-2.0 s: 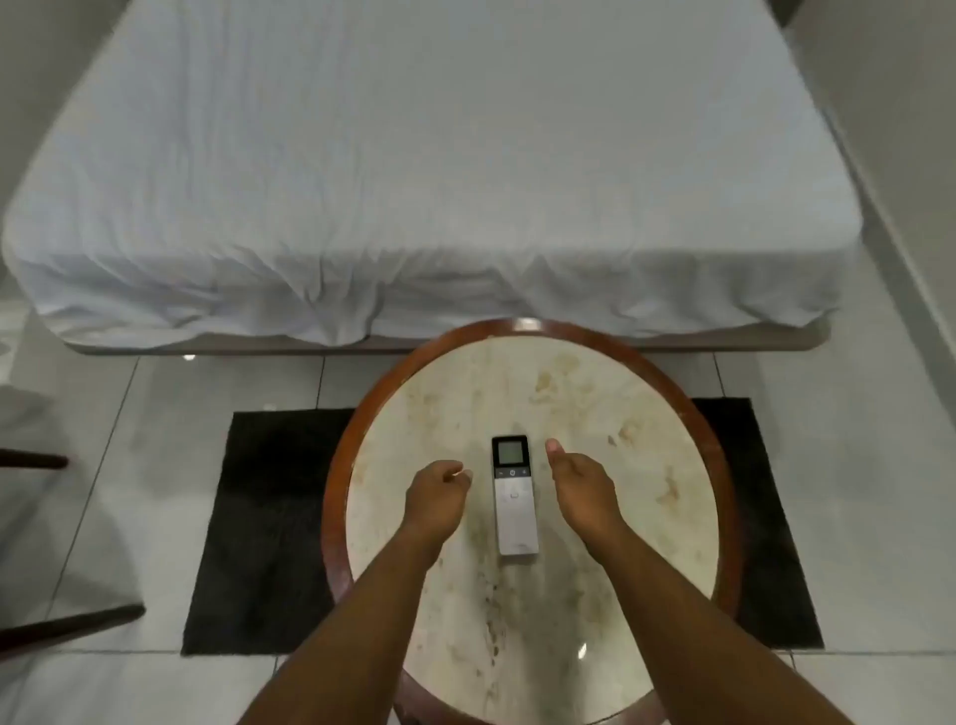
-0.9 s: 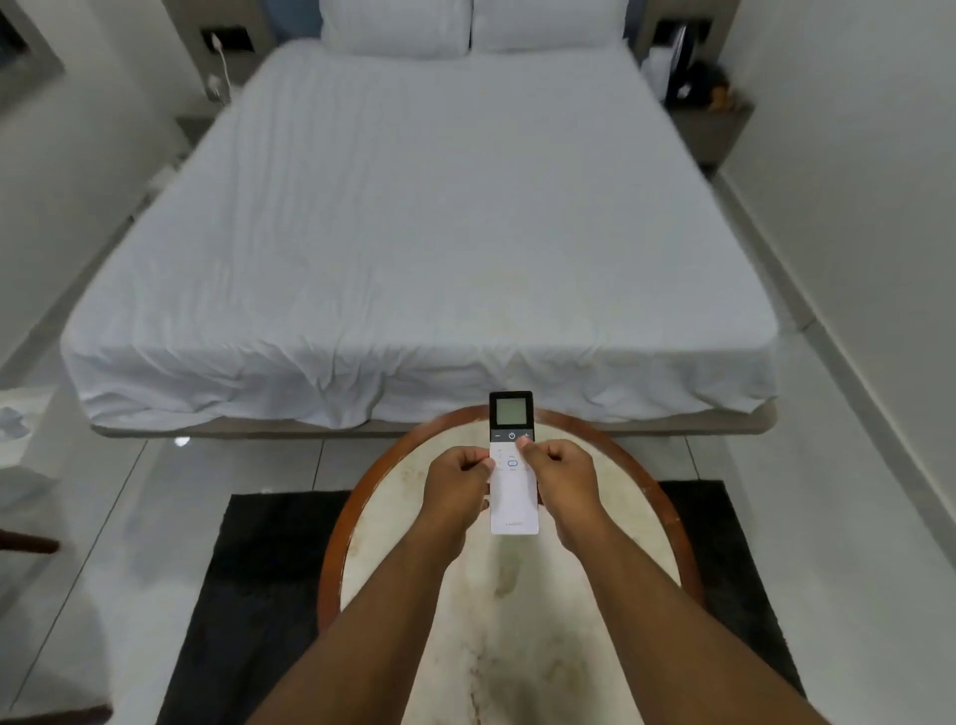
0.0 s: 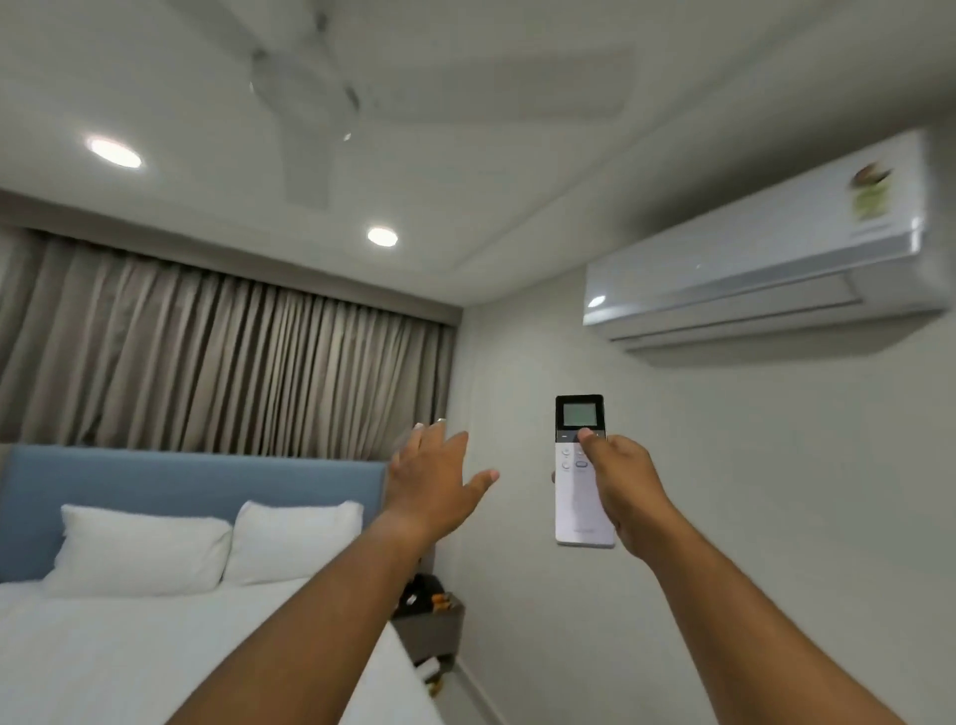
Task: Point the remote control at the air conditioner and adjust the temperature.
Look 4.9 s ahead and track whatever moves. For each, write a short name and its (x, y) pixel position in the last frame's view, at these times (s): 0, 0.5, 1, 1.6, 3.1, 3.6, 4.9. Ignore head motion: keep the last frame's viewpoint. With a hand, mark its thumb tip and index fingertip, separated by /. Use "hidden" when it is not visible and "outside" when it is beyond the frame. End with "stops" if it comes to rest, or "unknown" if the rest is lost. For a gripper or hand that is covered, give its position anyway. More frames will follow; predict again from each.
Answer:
white air conditioner remote with black top: (583, 469) (736, 351) (820, 338) (791, 352) (793, 344) (815, 339) (818, 369)
left hand: (493, 467)/(462, 427) (614, 352)/(556, 279) (669, 339)/(600, 271) (663, 353)/(601, 286) (656, 355)/(592, 279) (673, 347)/(602, 266) (680, 361)/(610, 276)
right hand: (584, 435)/(577, 458) (735, 309)/(732, 338) (804, 318)/(795, 325) (775, 323)/(770, 336) (793, 323)/(776, 324) (812, 319)/(795, 315) (817, 346)/(802, 344)

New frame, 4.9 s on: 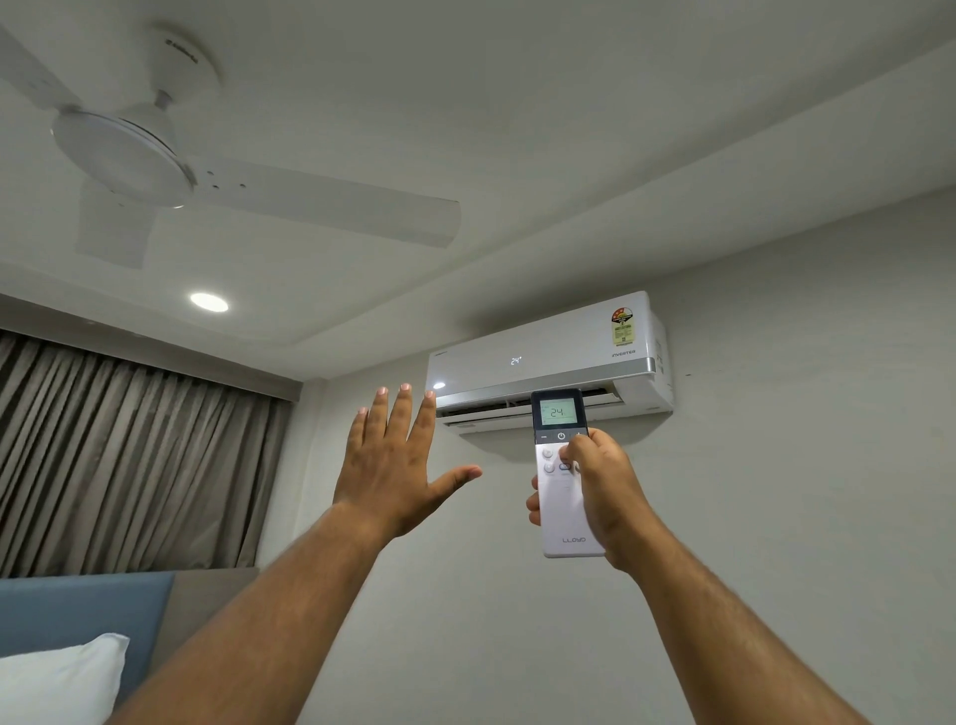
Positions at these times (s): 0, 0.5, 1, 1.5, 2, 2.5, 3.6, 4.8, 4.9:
white air conditioner remote with black top: (566, 472) (578, 478) (578, 480) (574, 479) (578, 482) (582, 484) (582, 485) (573, 484) (574, 484)
right hand: (566, 455)/(557, 453) (578, 460)/(568, 458) (578, 461)/(569, 461) (573, 461)/(565, 461) (577, 464)/(568, 464) (580, 463)/(571, 462) (581, 469)/(571, 467) (572, 467)/(562, 465) (571, 468)/(563, 466)

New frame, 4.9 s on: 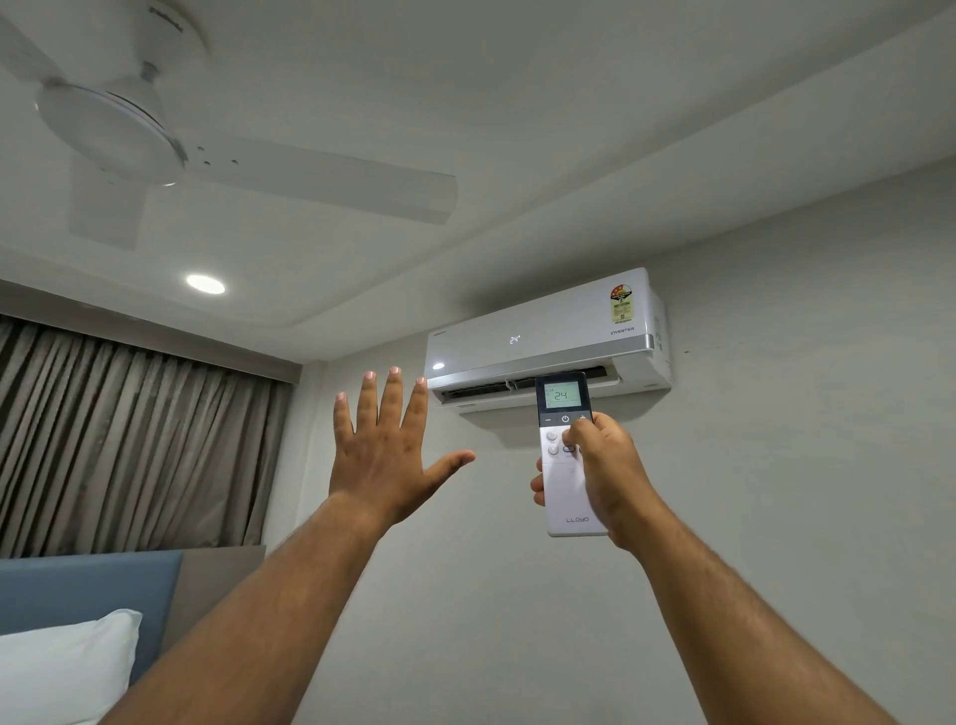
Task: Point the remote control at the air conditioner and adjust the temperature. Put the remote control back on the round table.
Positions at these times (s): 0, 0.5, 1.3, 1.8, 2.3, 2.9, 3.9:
white air conditioner remote with black top: (571, 454) (567, 459) (563, 468) (547, 475) (473, 479) (192, 719) hidden
left hand: (465, 449)/(413, 374) (460, 451)/(408, 378) (460, 446)/(408, 374) (455, 445)/(405, 389) (401, 441)/(396, 467) (144, 711)/(164, 721) unknown
right hand: (568, 439)/(560, 437) (563, 444)/(554, 441) (561, 453)/(553, 449) (554, 456)/(537, 462) (482, 461)/(468, 469) (218, 686)/(189, 705) unknown

